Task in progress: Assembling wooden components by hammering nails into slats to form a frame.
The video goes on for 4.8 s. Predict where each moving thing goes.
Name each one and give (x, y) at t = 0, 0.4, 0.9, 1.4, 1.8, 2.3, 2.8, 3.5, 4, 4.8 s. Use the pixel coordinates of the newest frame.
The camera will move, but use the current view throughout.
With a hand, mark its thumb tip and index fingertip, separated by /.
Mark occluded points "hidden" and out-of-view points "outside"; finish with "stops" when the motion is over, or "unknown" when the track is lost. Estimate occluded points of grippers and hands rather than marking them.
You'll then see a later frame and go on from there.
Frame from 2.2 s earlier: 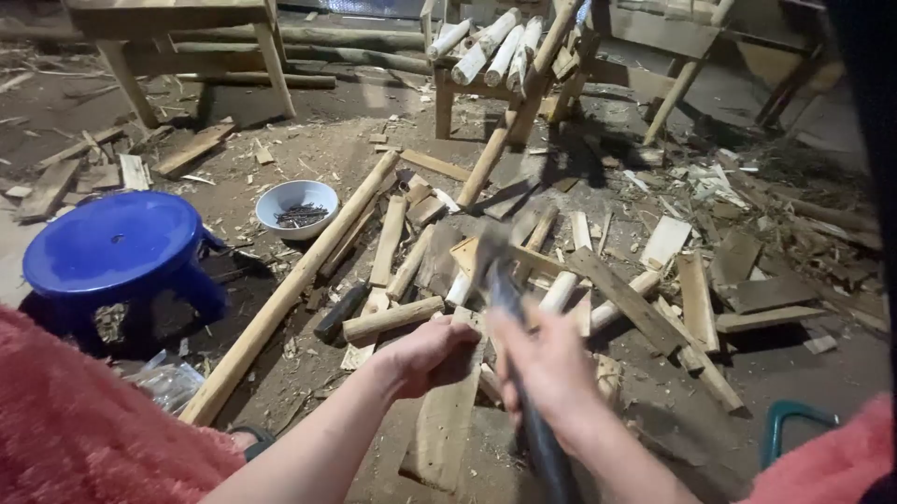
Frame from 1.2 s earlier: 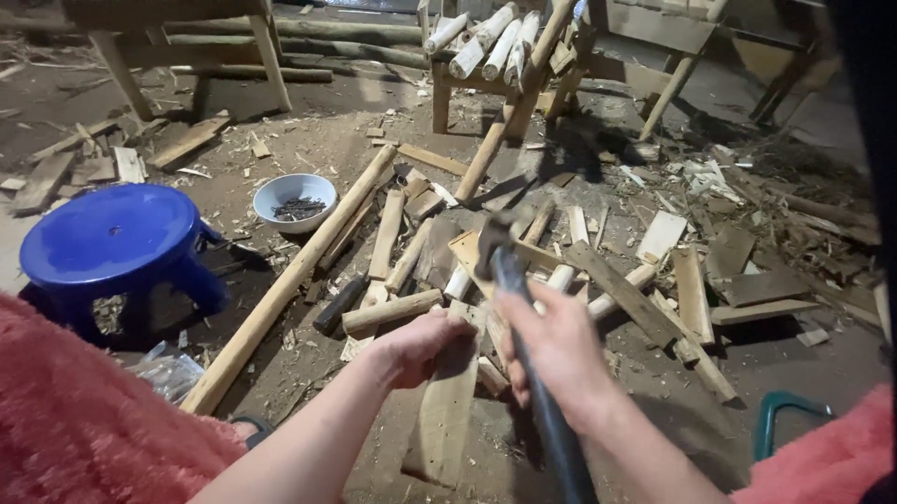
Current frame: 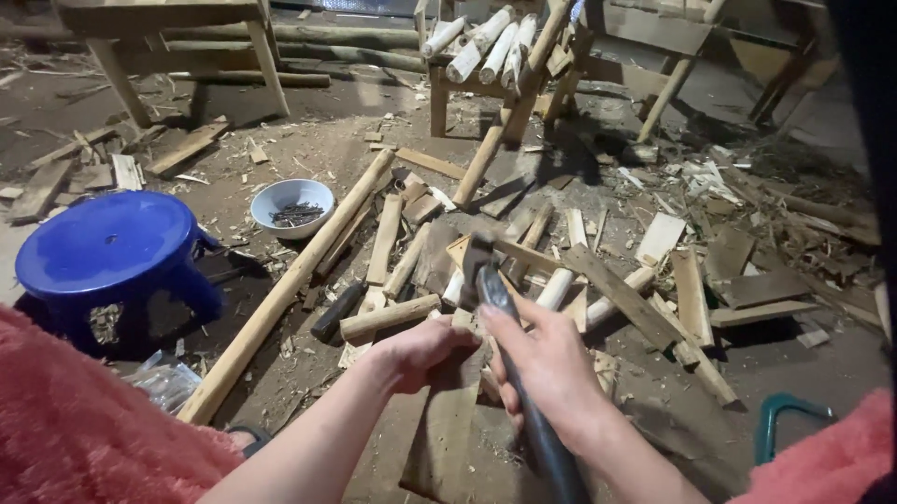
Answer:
hammer with black handle: (513, 350) (506, 354) (530, 334) (497, 308) (504, 279) (481, 302) (483, 274) (487, 299) (516, 296) (634, 355)
wooden slat with a leg nailed on: (446, 409) (445, 414) (445, 406) (436, 409) (430, 411) (424, 414) (424, 409) (428, 413) (434, 409) (419, 399)
left hand: (474, 338)/(475, 345) (484, 336)/(489, 344) (468, 336)/(470, 338) (477, 330)/(476, 327) (484, 361)/(492, 335) (476, 369)/(486, 340) (481, 366)/(476, 335) (486, 362)/(487, 339) (485, 368)/(486, 343) (464, 331)/(472, 329)
right hand: (491, 312)/(475, 312) (487, 319)/(476, 323) (506, 323)/(514, 304) (506, 327)/(524, 266) (520, 301)/(535, 242) (496, 337)/(511, 283) (503, 298)/(515, 243) (499, 333)/(514, 279) (517, 328)/(534, 271) (634, 376)/(645, 345)

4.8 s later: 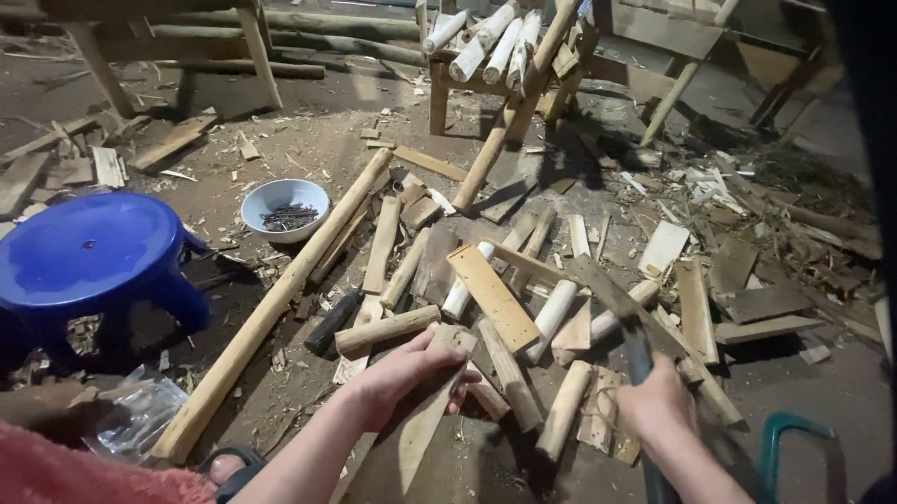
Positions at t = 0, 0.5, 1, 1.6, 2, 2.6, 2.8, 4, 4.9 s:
hammer with black handle: (642, 385) (578, 467) (592, 471) stops
wooden slat with a leg nailed on: (412, 427) (422, 423) (446, 354) (447, 328) (469, 320) (479, 335) (482, 337) (429, 294) (456, 326)
short round wooden leg: (563, 410) (563, 410) (563, 410) (563, 410) (563, 410) (563, 410) (563, 410) (559, 409) (525, 385)
left hand: (461, 354)/(469, 350) (442, 330)/(457, 348) (372, 295)/(392, 297) (353, 307)/(357, 320) (386, 316)/(382, 328) (410, 325)/(408, 343) (409, 327)/(410, 342) (356, 315)/(365, 331) (385, 312)/(392, 317)
right hand: (636, 399)/(646, 364) (574, 423)/(594, 400) (511, 346)/(475, 385) (525, 348)/(507, 362) (552, 316)/(527, 326) (567, 336)/(541, 345) (568, 339)/(543, 349) (544, 430)/(553, 450) (532, 333)/(517, 367)

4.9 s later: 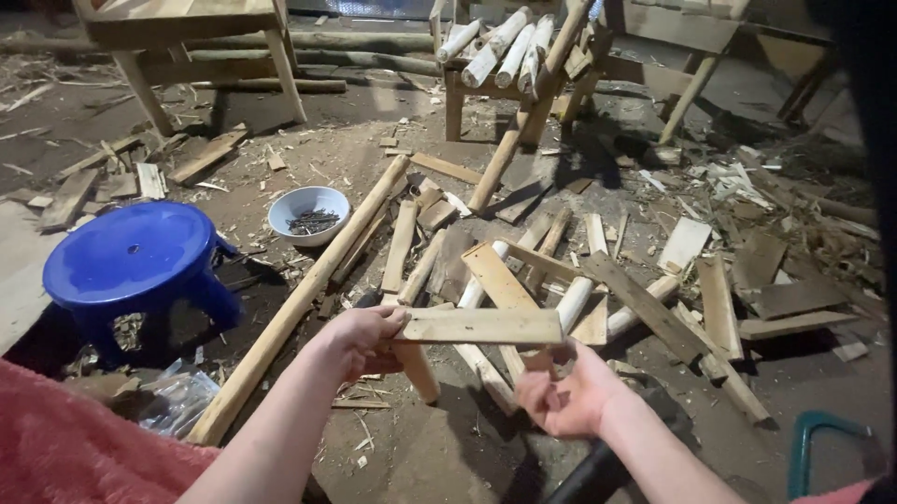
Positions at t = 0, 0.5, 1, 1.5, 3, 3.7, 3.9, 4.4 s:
short round wooden leg: (538, 375) (538, 382) (540, 380) (542, 379) (529, 391) (539, 384) (545, 383) (551, 379)
left hand: (407, 312)/(415, 318) (410, 313)/(415, 309) (420, 324)/(445, 313) (425, 331)/(437, 345) (394, 279)/(401, 317) (433, 306)/(413, 335) (430, 310)/(415, 330) (424, 313)/(418, 339)
right hand: (553, 333)/(538, 367) (567, 349)/(552, 349) (570, 335)/(545, 353) (551, 319)/(543, 334) (561, 326)/(558, 353) (567, 320)/(565, 345) (560, 324)/(560, 347) (558, 326)/(553, 338)

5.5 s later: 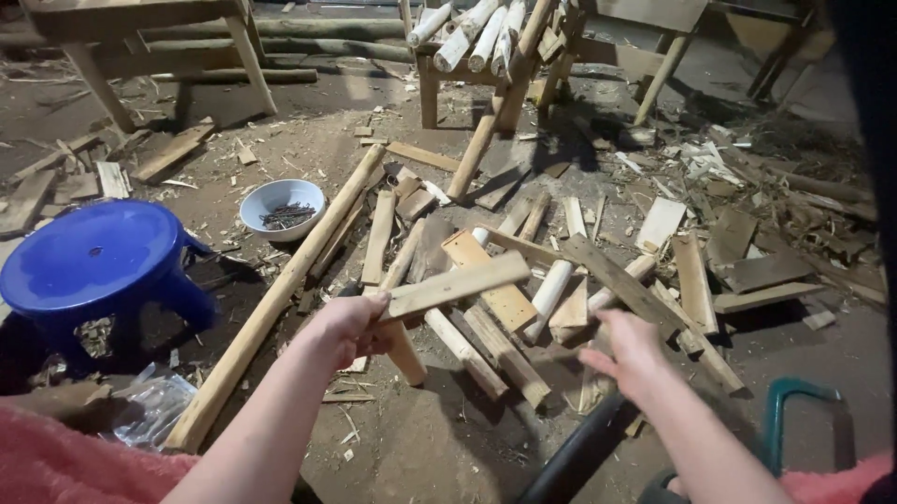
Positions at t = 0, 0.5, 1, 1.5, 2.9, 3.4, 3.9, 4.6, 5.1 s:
wooden slat with a leg nailed on: (454, 286) (438, 281) (436, 281) (444, 283) (454, 292) (461, 303) (433, 308) (432, 304) (426, 307)
short round wooden leg: (594, 375) (560, 389) stops
short pale wooden leg: (465, 353) (465, 353) (451, 358) (471, 385) (507, 346) (499, 358) (496, 360) (481, 352) (480, 351)
left hand: (384, 293)/(384, 312) (368, 294)/(383, 315) (364, 294)/(380, 317) (371, 290)/(384, 311) (382, 291)/(382, 303) (388, 304)/(386, 316) (374, 296)/(359, 323) (363, 303)/(350, 318) (320, 278)/(346, 309)
right hand: (598, 308)/(615, 312) (500, 379)/(508, 358) (492, 406)/(508, 390) (520, 432)/(524, 415) (513, 310)/(523, 298) (513, 337)/(519, 306) (491, 334)/(504, 312) (499, 313)/(502, 295) (508, 283)/(506, 290)

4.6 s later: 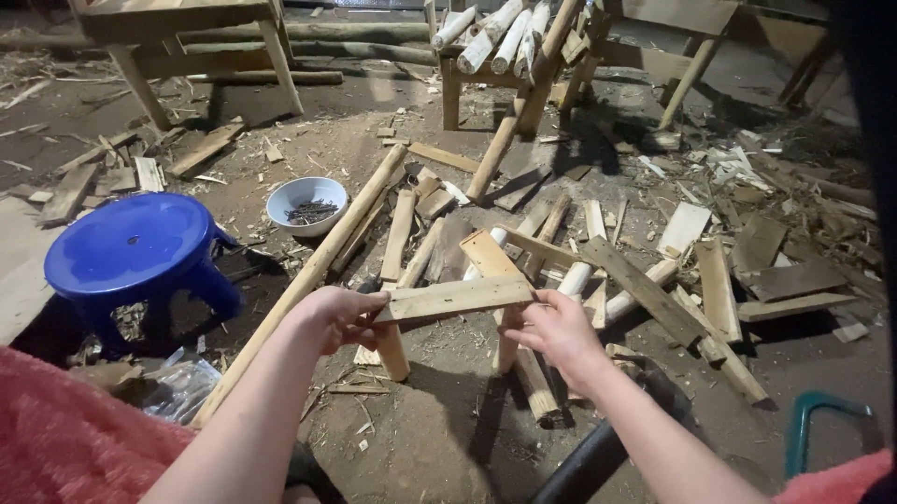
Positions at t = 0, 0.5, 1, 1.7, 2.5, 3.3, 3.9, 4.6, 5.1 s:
left hand: (387, 296)/(373, 311) (346, 271)/(369, 302) (387, 265)/(388, 264) (483, 330)/(479, 283) (484, 332)/(487, 288) (486, 338)/(492, 289) (492, 323)/(524, 290) (504, 326)/(528, 299) (349, 230)/(343, 223)
right hand: (521, 310)/(524, 293) (530, 281)/(527, 288) (529, 285)/(525, 294) (527, 282)/(525, 292) (536, 275)/(528, 287) (526, 295)/(532, 297) (524, 295)/(528, 295) (521, 294)/(530, 304) (525, 298)/(530, 311)

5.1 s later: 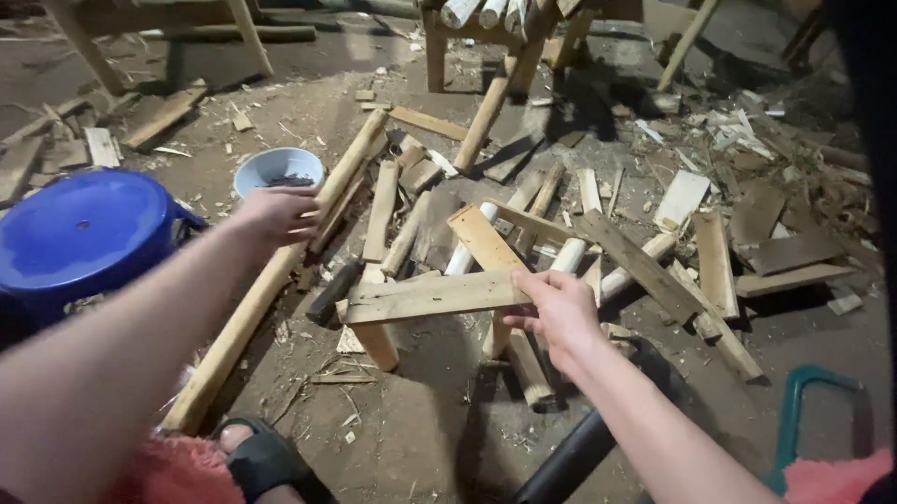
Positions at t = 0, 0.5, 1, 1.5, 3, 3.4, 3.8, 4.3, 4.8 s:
wooden slat with a leg nailed on: (437, 295) (397, 303) (393, 299) (422, 285) (437, 297) (437, 302) stops
short pale wooden leg: (498, 335) (466, 332) (461, 324) (485, 322) (500, 333) stops
pale blue bowl of nails: (279, 175) (279, 175) (145, 72) (186, 168) (256, 332) stops
left hand: (319, 200)/(314, 192) (192, 166)/(188, 171) (163, 183)/(184, 177) (155, 218)/(158, 221) (247, 347)/(236, 350) (228, 349)/(215, 358) (232, 315)/(247, 335) (243, 350)/(224, 345) (264, 356)/(245, 353)
right hand: (514, 274)/(519, 288) (502, 277)/(496, 296) (507, 269)/(498, 288) (528, 263)/(526, 281) (524, 277)/(525, 294) stops

